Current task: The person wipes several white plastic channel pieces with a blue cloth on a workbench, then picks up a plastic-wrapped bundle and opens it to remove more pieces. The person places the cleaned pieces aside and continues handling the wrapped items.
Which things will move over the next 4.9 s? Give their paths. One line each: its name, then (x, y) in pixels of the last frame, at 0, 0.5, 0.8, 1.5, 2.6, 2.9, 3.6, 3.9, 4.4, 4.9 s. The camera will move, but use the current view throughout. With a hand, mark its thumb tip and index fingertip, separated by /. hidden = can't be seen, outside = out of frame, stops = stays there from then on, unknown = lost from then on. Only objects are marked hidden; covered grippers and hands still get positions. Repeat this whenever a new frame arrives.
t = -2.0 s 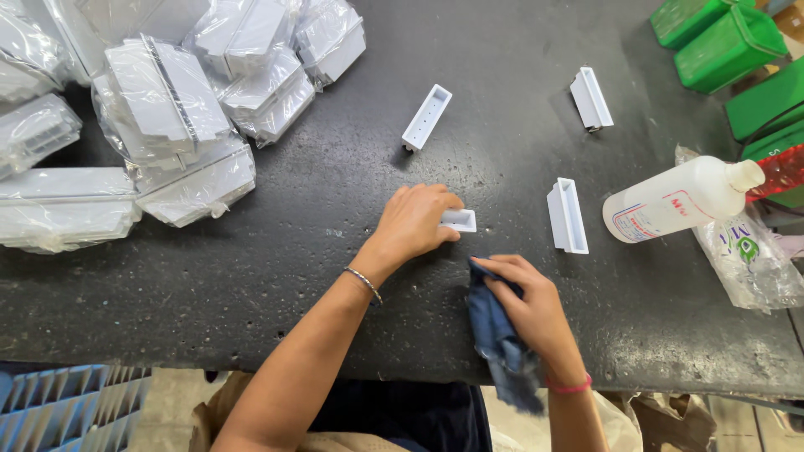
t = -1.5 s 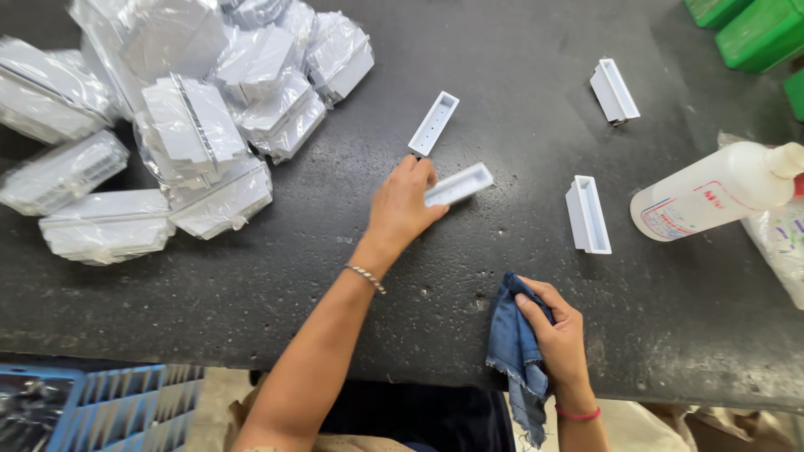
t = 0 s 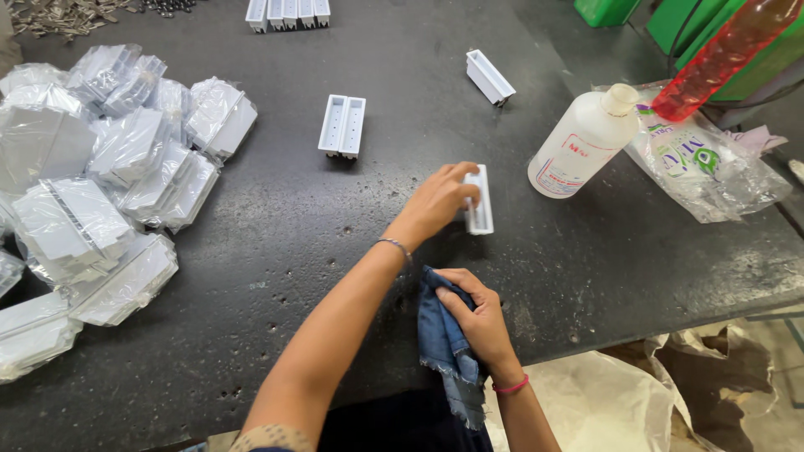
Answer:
white plastic channel piece: (477, 200) (356, 238) (353, 234) (353, 234) (353, 234) (353, 234) (366, 227) (366, 227) (364, 229) (355, 231)
blue denim cloth: (446, 342) (647, 155) (602, 144) (604, 159) (628, 155) (554, 183) (390, 246) (393, 298) (388, 273) (417, 320)
white plastic bottle with red label: (580, 144) (580, 144) (562, 145) (552, 151) (564, 147) stops
left hand: (468, 203)/(473, 204) (336, 223)/(346, 219) (280, 202)/(290, 196) (275, 199)/(282, 194) (311, 205)/(311, 200) (334, 203)/(333, 203) (360, 207)/(355, 191) (359, 207)/(354, 190) (360, 208)/(354, 191) (370, 236)/(358, 212)
right hand: (441, 293)/(432, 279) (679, 109)/(687, 91) (592, 86)/(616, 87) (590, 87)/(616, 75) (599, 98)/(614, 84) unknown

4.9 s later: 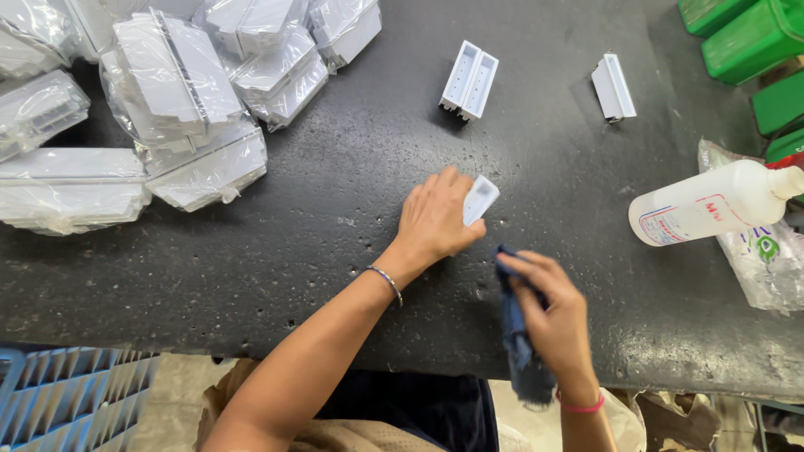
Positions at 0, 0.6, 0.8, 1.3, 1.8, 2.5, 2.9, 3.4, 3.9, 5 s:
white plastic channel piece: (467, 211) (467, 203) (464, 204) (459, 203) (465, 199) (467, 206) (466, 206) (464, 211) (463, 225) (454, 221)
blue denim cloth: (520, 326) (507, 292) (515, 325) (497, 298) (491, 264) (496, 303) (492, 241) (510, 333) (515, 252) (560, 190)
left hand: (478, 221)/(470, 190) (485, 228)/(486, 203) (474, 232)/(488, 216) (450, 171)/(436, 157) (460, 176)/(454, 155) (463, 184)/(455, 159) (462, 186)/(456, 161) (461, 188)/(460, 167) (481, 235)/(476, 197) (407, 139)/(406, 136)
right hand: (516, 278)/(505, 253) (511, 250)/(499, 225) (510, 281)/(497, 259) (494, 255)/(483, 233) (488, 213)/(477, 194) (495, 264)/(478, 239) (487, 184)/(478, 169) (492, 280)/(476, 260) (517, 206)/(508, 185) (579, 154)/(582, 140)

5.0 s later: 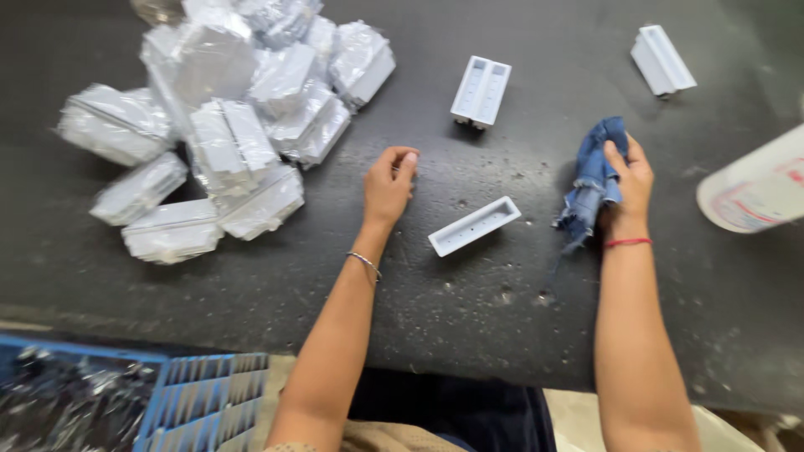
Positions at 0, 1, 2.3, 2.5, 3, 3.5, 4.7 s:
white plastic channel piece: (492, 93) (492, 93) (518, 61) (537, 34) outside outside outside
white plastic channel piece: (470, 89) (470, 89) (498, 55) (517, 30) outside outside outside
white plastic channel piece: (474, 226) (411, 110) (479, 50) (498, 24) outside outside outside
blue denim cloth: (593, 180) (580, 182) (562, 180) (559, 167) (553, 144) (554, 149) (547, 173)
left hand: (415, 155)/(417, 153) (424, 130)/(412, 123) (532, 93)/(525, 57) (549, 64)/(542, 34) outside outside (273, 131)/(193, 96)
right hand: (606, 138)/(610, 122) (584, 144)/(588, 130) (568, 143)/(571, 130) (564, 129)/(567, 119) (563, 127)/(567, 118) (565, 142)/(570, 132) (553, 126)/(560, 117)

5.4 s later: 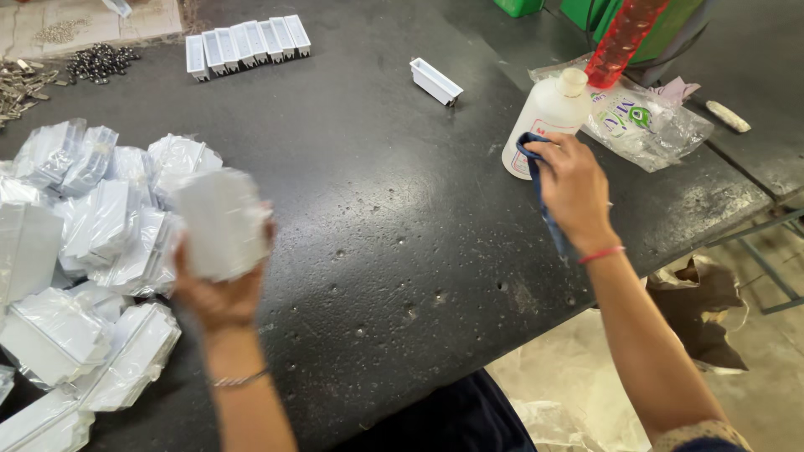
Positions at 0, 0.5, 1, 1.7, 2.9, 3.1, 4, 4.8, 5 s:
blue denim cloth: (543, 195) (526, 195) (527, 189) (515, 189) stops
plastic-wrapped bundle of white pieces: (222, 223) (288, 217) (310, 203) (324, 205) (336, 225) (335, 224) (331, 212) stops
left hand: (178, 245)/(208, 193) (259, 217)/(281, 202) (270, 208)/(303, 189) (301, 205)/(297, 184) (322, 223)/(326, 212) (325, 226)/(330, 213) (324, 220)/(321, 211) (320, 210)/(324, 210) (323, 205)/(325, 210)
right hand: (535, 170)/(527, 152) (444, 199)/(442, 179) (498, 188)/(506, 174) (336, 207)/(336, 184) (348, 213)/(340, 207) (346, 211)/(336, 206) (335, 214)/(330, 200) stops

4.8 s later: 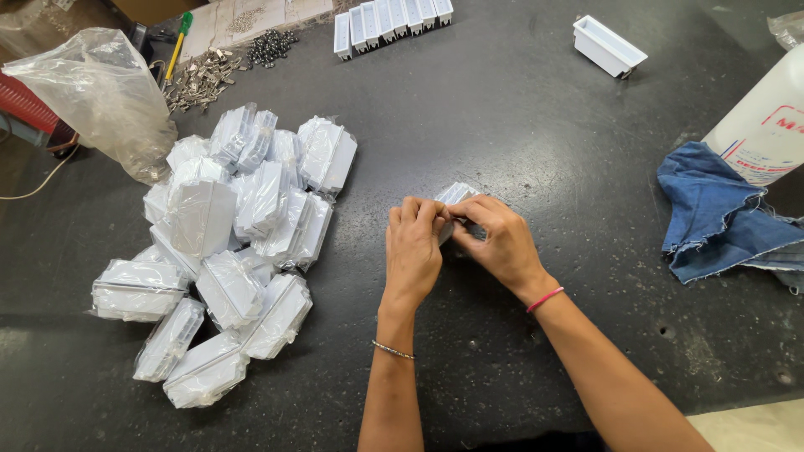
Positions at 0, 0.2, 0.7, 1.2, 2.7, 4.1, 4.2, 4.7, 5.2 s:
left hand: (442, 215)/(446, 215) (445, 211)/(446, 214) (445, 223)/(441, 211) (448, 224)/(446, 209) (448, 221)/(447, 216) (451, 225)/(446, 216) stops
right hand: (453, 223)/(451, 209) (451, 222)/(452, 209) (456, 216)/(449, 201) (461, 204)/(454, 200) (458, 225)/(455, 210) stops

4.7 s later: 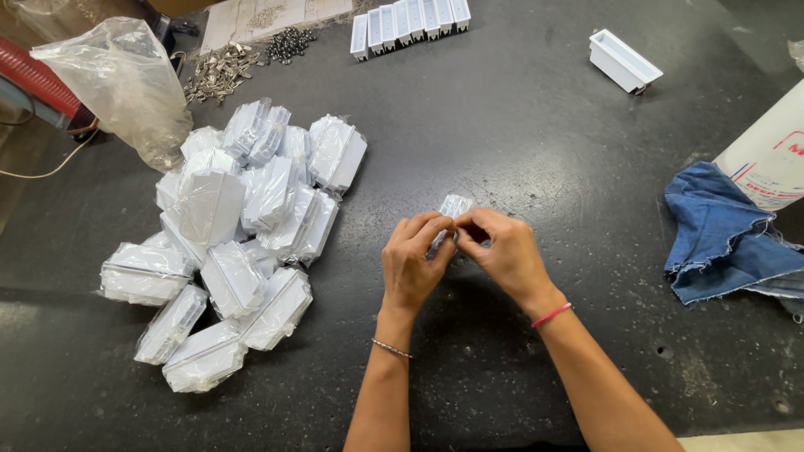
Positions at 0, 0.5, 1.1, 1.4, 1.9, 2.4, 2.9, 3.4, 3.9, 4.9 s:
plastic-wrapped bundle of white pieces: (451, 221) (449, 221) (449, 222) (450, 221) (446, 226) (449, 236) (445, 237) (450, 235) (454, 237) (456, 246)

